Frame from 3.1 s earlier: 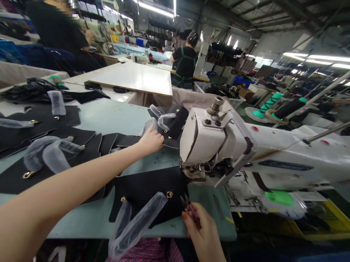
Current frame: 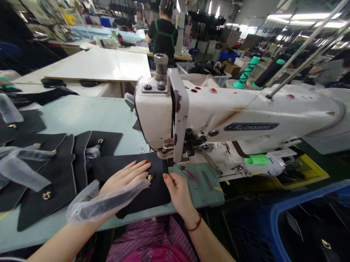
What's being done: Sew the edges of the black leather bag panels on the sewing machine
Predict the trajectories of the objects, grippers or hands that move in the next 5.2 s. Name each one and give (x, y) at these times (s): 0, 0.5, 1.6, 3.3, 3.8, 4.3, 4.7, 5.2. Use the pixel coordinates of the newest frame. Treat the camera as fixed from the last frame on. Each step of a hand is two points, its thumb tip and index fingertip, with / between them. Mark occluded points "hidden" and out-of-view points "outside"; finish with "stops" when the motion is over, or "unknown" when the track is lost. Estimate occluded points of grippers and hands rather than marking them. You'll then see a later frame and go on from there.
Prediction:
black leather bag panel with wrapped handle: (134, 183) (137, 181) (134, 176) (133, 177) (133, 170) (136, 162) (134, 163) (133, 162)
left hand: (144, 185)/(148, 176) (140, 178)/(146, 170) (142, 167)/(142, 163) unknown
right hand: (165, 174)/(170, 187) (165, 168)/(171, 181) (165, 179)/(164, 191) (164, 176)/(165, 192) (165, 165)/(165, 183) (163, 159)/(164, 176) (163, 160)/(164, 175) (165, 162)/(163, 173)

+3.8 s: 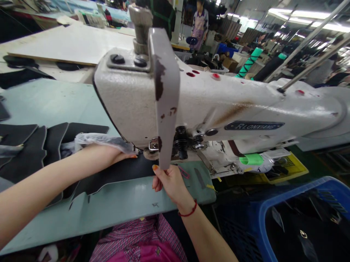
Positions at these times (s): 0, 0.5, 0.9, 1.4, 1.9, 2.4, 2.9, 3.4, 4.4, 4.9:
black leather bag panel with wrapped handle: (118, 169) (122, 160) (118, 161) (118, 160) (118, 159) (118, 157) (116, 159) (118, 181) (121, 192) (151, 195)
right hand: (154, 165)/(154, 183) (152, 158)/(154, 176) (153, 159)/(154, 174) (154, 161)/(153, 172) (154, 162)/(154, 174) (157, 181)/(152, 191) (153, 188)/(149, 199) (159, 184)/(155, 192) (147, 165)/(151, 180) (154, 166)/(162, 177)

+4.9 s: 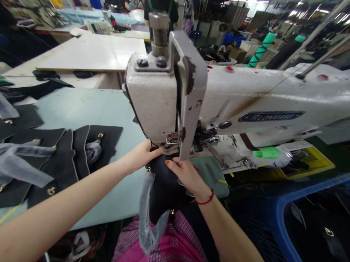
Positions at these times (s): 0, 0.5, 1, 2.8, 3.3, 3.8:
black leather bag panel with wrapped handle: (167, 188) (161, 190) (166, 204) (160, 208) (159, 203) (159, 193)
left hand: (167, 152)/(167, 150) (153, 187)/(151, 176) (162, 182)/(163, 177) (155, 194)/(150, 173) (160, 174)/(159, 166) unknown
right hand: (168, 161)/(176, 171) (172, 186)/(175, 196) (170, 189)/(169, 195) (173, 193)/(179, 210) (171, 185)/(176, 201) (170, 174)/(176, 189)

